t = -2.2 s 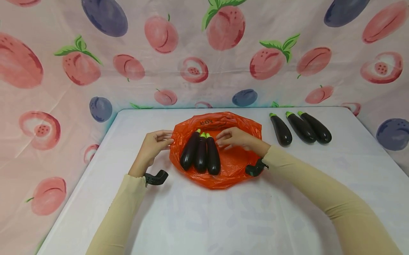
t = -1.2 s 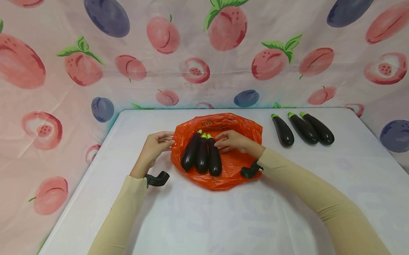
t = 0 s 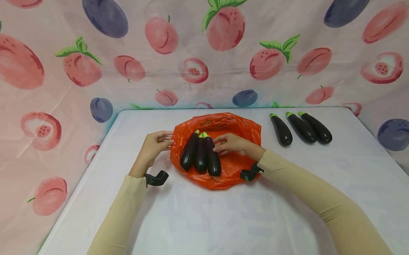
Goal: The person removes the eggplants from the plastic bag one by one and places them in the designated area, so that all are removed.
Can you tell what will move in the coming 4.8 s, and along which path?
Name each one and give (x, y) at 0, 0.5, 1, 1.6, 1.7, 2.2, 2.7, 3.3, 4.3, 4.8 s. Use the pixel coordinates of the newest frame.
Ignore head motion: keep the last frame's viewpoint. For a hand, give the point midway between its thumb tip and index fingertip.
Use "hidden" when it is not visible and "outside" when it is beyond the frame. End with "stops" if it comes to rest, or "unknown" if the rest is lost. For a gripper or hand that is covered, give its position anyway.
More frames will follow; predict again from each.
dark purple eggplant: (212, 155) (212, 155) (212, 156) (212, 152) (212, 152) (212, 150) (213, 146) (219, 138) (240, 132) (253, 127)
right hand: (214, 146) (214, 148) (213, 149) (214, 146) (214, 146) (214, 144) (216, 141) (223, 133) (243, 127) (256, 123)

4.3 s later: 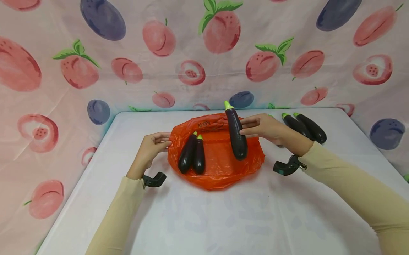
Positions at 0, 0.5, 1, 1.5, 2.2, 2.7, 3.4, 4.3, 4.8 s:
dark purple eggplant: (236, 132) (249, 128) (267, 127) (278, 135) (287, 142) (293, 146) (298, 151) (301, 151) (301, 152)
right hand: (240, 128) (253, 123) (271, 122) (283, 130) (292, 137) (298, 142) (301, 146) stops

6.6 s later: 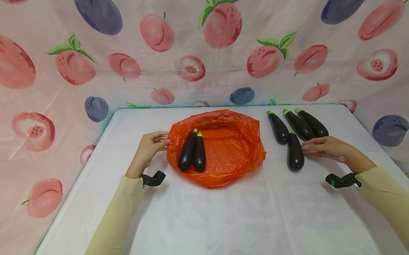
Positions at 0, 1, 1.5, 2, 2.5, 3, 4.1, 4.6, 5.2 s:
right hand: (301, 147) (298, 146) (298, 146) (299, 144) (303, 143) (309, 137) (270, 130) (254, 130) (239, 129)

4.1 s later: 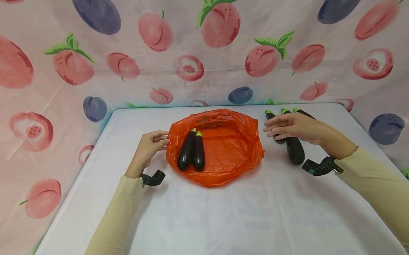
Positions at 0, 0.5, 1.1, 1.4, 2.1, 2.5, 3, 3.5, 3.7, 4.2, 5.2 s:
right hand: (269, 129) (253, 129) (237, 128) (231, 128) (218, 130) (216, 131) (213, 134) (207, 139) (205, 139) (204, 141) (202, 141)

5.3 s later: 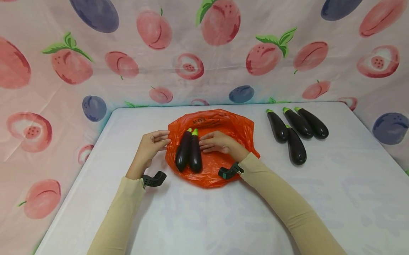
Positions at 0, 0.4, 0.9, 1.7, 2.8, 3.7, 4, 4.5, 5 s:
dark purple eggplant: (196, 152) (195, 152) (194, 152) (194, 151) (194, 150) (198, 147) (200, 146) (205, 143) (211, 142)
right hand: (202, 141) (200, 142) (199, 143) (197, 143) (195, 143) (200, 142) (202, 140) (208, 137) (213, 135)

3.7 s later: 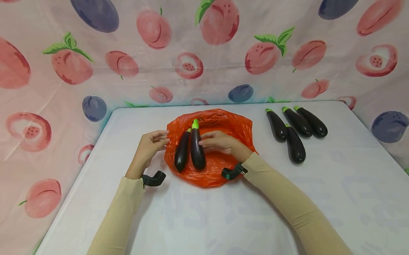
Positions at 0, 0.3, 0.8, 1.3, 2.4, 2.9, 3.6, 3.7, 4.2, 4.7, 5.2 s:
dark purple eggplant: (197, 147) (199, 145) (205, 142) (210, 141) (224, 138) (233, 131) (249, 122) (252, 122) (263, 121) (273, 119) (289, 118)
right hand: (200, 141) (202, 139) (208, 136) (213, 134) (227, 132) (237, 126) (252, 118) (254, 117) (268, 116) (278, 116) (295, 115)

